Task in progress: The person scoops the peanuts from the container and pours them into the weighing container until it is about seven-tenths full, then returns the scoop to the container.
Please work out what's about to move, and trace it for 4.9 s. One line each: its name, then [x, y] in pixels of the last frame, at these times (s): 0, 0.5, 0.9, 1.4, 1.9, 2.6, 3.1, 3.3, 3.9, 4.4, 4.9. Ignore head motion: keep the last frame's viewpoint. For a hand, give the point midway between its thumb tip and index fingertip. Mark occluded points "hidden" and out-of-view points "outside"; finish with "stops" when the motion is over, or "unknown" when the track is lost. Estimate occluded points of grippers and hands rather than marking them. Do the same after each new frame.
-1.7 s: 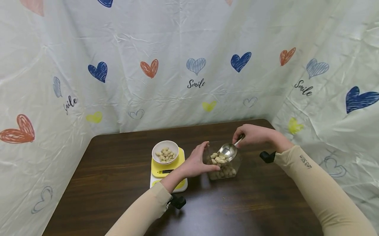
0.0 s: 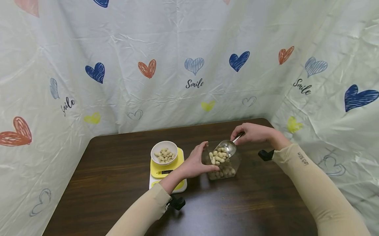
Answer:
metal scoop: [227, 148] [226, 148] [226, 148] [227, 146] [228, 144] [219, 138] [204, 135] [198, 133] [185, 138] stops
scoopful of peanuts: [219, 155] [219, 156] [219, 155] [220, 153] [220, 150] [210, 141] [195, 136] [188, 135] [178, 140] [175, 145] [170, 149]
right hand: [239, 142] [238, 144] [238, 143] [240, 141] [242, 139] [235, 135] [221, 133] [214, 132] [199, 136] [195, 136] [197, 134]

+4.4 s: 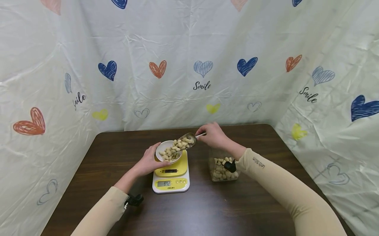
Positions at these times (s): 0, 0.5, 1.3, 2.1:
metal scoop: [188, 140] [189, 139] [192, 137] [227, 135]
scoopful of peanuts: [181, 145] [175, 149] [171, 153] [171, 153]
right hand: [201, 137] [203, 135] [207, 132] [247, 129]

